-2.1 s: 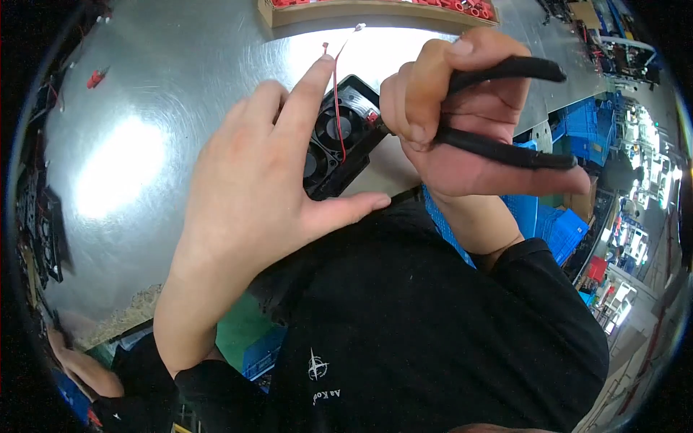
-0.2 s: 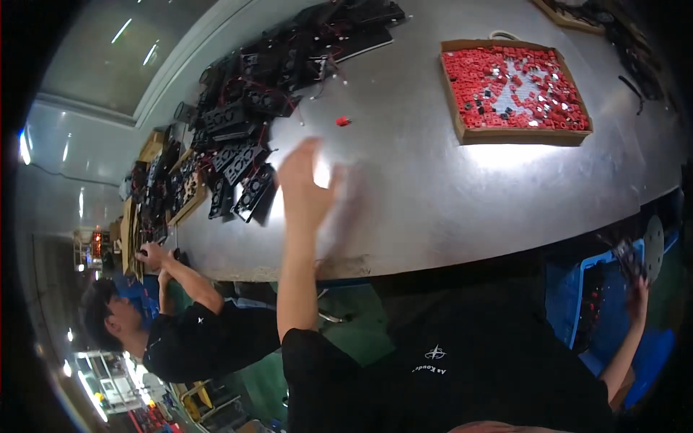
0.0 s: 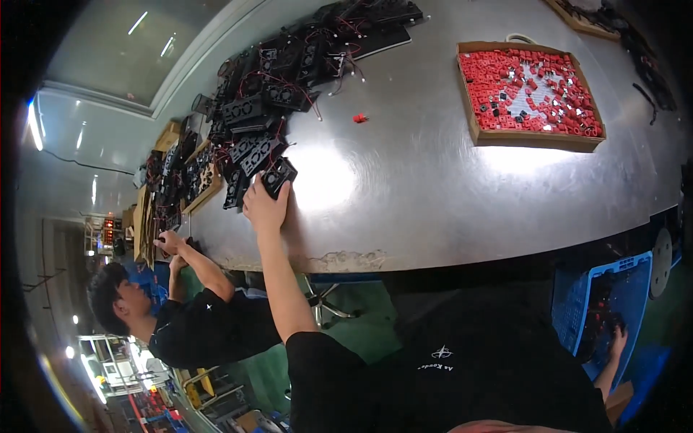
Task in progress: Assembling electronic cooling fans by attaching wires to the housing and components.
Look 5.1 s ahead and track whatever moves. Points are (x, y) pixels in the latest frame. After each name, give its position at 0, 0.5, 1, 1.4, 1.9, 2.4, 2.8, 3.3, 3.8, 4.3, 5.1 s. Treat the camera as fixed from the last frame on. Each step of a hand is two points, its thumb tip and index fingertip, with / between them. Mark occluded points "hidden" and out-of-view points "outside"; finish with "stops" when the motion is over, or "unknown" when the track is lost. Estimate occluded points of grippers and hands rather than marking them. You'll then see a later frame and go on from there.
black dual-fan housing with wires: (272, 183) (336, 132) (407, 106) (430, 127) (474, 148) (475, 156) (475, 168) (472, 171) (474, 169) (503, 201) (497, 193)
small red terminal socket: hidden hidden hidden hidden (491, 126) (486, 137) (483, 146) (483, 149) (476, 141) (487, 159) (501, 184)
left hand: (282, 184)/(252, 170) (328, 136)/(309, 104) (349, 105)/(396, 85) (381, 116)/(434, 104) (436, 137)/(463, 137) (448, 149)/(448, 134) (451, 153)/(456, 146) (454, 152)/(455, 146) (460, 148)/(460, 135) (496, 224)/(498, 185) (485, 218)/(490, 173)

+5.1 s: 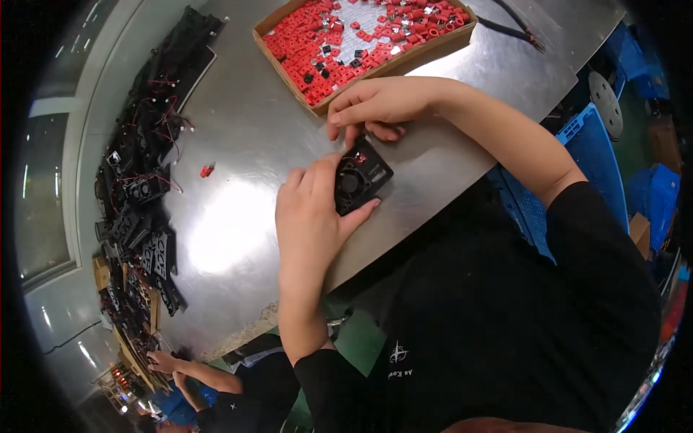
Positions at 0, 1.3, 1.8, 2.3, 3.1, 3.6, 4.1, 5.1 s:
black dual-fan housing with wires: (350, 184) (352, 165) (351, 164) (353, 165) (356, 164) (356, 164) (356, 164) (347, 163)
small red square terminal piece: hidden hidden (368, 77) (421, 123) (412, 141) (364, 141) (363, 144) hidden
left hand: (368, 203)/(339, 158) (378, 180)/(338, 156) (375, 179)/(336, 158) (376, 180)/(337, 153) (377, 180)/(338, 153) (378, 179)/(339, 152) (379, 179)/(340, 152) (373, 179)/(350, 142)
right hand: (333, 123)/(337, 139) (345, 71)/(342, 67) (372, 86)/(374, 76) (441, 125)/(434, 114) (427, 147)/(415, 137) (378, 141)/(367, 135) (377, 146)/(366, 142) (382, 157)/(369, 141)

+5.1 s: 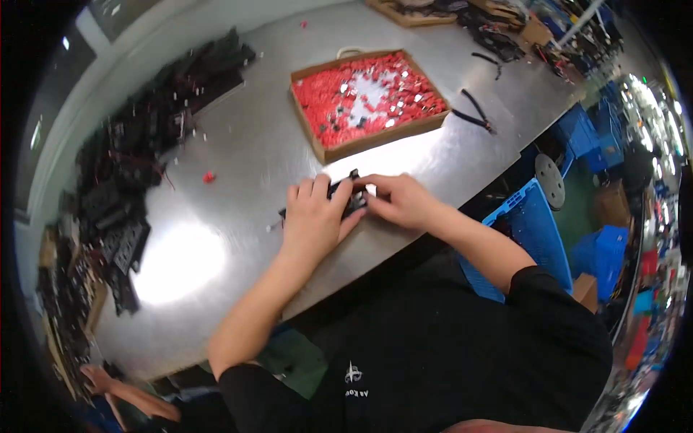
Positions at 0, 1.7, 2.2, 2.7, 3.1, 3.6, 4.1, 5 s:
black dual-fan housing with wires: (339, 199) (346, 193) (343, 195) (348, 198) (350, 198) (352, 198) (354, 200) (338, 198)
black-handled cutting pliers: (476, 115) (476, 114) (433, 146) (381, 151) (370, 157) (382, 154) (394, 153) (393, 139)
left hand: (356, 216)/(346, 182) (357, 208)/(338, 172) (359, 209)/(340, 174) (360, 212)/(342, 177) (356, 214)/(342, 175) (355, 216)/(343, 176) (358, 218)/(343, 176) (357, 216)/(321, 179)
right hand: (367, 200)/(357, 187) (462, 118)/(477, 98) (497, 117)/(409, 93) (437, 127)/(354, 111) (396, 125)/(343, 113) (459, 130)/(361, 120) (457, 121)/(359, 121) (430, 96)/(357, 139)

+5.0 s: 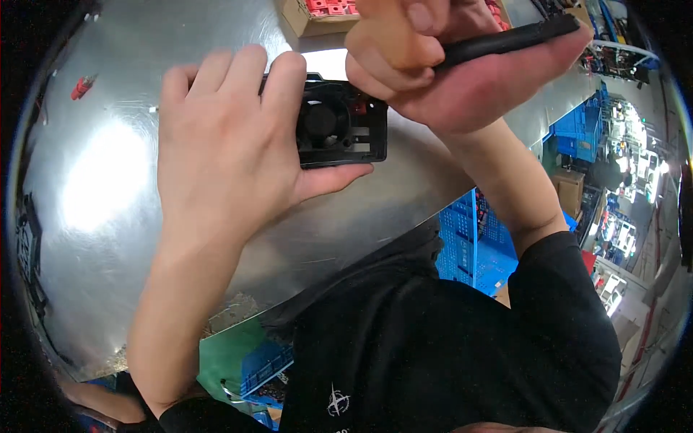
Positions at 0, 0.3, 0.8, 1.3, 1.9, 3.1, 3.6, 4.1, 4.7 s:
black dual-fan housing with wires: (312, 122) (307, 117) (303, 109) (287, 135) (278, 110) (310, 111) (320, 118) (308, 111) (312, 112)
black-handled cutting pliers: (466, 45) (472, 29) (443, 25) (281, 136) outside (440, 31) (445, 79) (473, 61) (442, 67)
small red square terminal piece: (361, 106) (359, 105) (356, 109) (323, 96) (288, 84) (341, 85) (340, 83) stops
left hand: (343, 162)/(284, 77) (326, 163)/(291, 66) (304, 154)/(310, 57) (296, 159)/(263, 85) (291, 140)/(254, 52) (337, 143)/(296, 74) (341, 142)/(294, 93) (335, 138)/(291, 76) (333, 138)/(293, 85)
right hand: (578, 33)/(436, 11) (560, 0)/(402, 26) outside (298, 185)/(224, 162) (563, 42)/outside (611, 113)/outside (551, 236)/(387, 24) (649, 173)/outside (620, 156)/outside

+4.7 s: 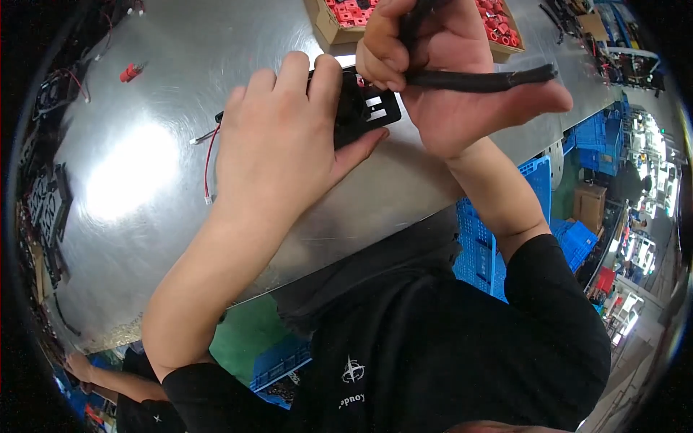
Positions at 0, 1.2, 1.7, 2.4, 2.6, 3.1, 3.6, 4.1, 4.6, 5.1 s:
black dual-fan housing with wires: (339, 108) (342, 119) (388, 193) (346, 116) (346, 117) (325, 136) (340, 112) (332, 98) (331, 101) (348, 98)
black-handled cutting pliers: (433, 63) (419, 39) (458, 289) (451, 56) (445, 54) (402, 72) (464, 33) (435, 34) (434, 43) (423, 2)
small red square terminal piece: (363, 81) hidden hidden hidden hidden hidden (383, 96) (368, 70) hidden hidden
left hand: (357, 132)/(323, 85) (343, 136)/(335, 77) (361, 208)/(375, 161) (345, 148)/(349, 69) (340, 149)/(349, 72) (327, 155)/(327, 81) (340, 143)/(342, 48) (333, 132)/(313, 53) (342, 128)/(314, 52) (346, 141)/(313, 67)
right hand: (585, 112)/(360, 5) (560, 10)/(360, 69) (582, 255)/(455, 278) (593, 75)/(379, 32) (584, 68)/(396, 43) outside/(449, 70) (553, 4)/(401, 8) (557, 13)/(365, 5) (578, 44)/outside (525, 12)/outside

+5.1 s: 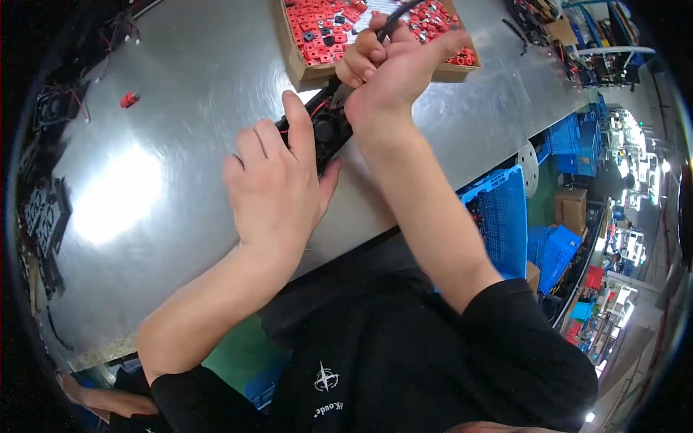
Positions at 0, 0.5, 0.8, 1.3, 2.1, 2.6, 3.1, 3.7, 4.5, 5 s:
black dual-fan housing with wires: (319, 128) (317, 137) (337, 157) (341, 159) (342, 159) (329, 164) (370, 233) hidden hidden hidden
black-handled cutting pliers: (381, 38) (415, 83) (434, 120) (432, 128) (450, 135) (431, 110) (419, 195) (427, 170) (434, 143) (428, 137)
left hand: (320, 166)/(289, 101) (325, 168)/(302, 101) (339, 184)/(327, 120) (335, 187)/(329, 123) (337, 188)/(327, 123) (328, 185)/(322, 118) (362, 245)/(377, 176) (348, 213)/(353, 165) (97, 54)/(90, 55) (77, 106)/(75, 86)
right hand: (473, 36)/(366, 27) (507, 92)/(413, 45) (574, 199)/(464, 34) (544, 180)/(443, 71) (565, 202)/(487, 67) (498, 180)/(386, 70) (398, 221)/(402, 179) (498, 234)/(497, 236) (405, 148)/(434, 98) (398, 147)/(423, 99)

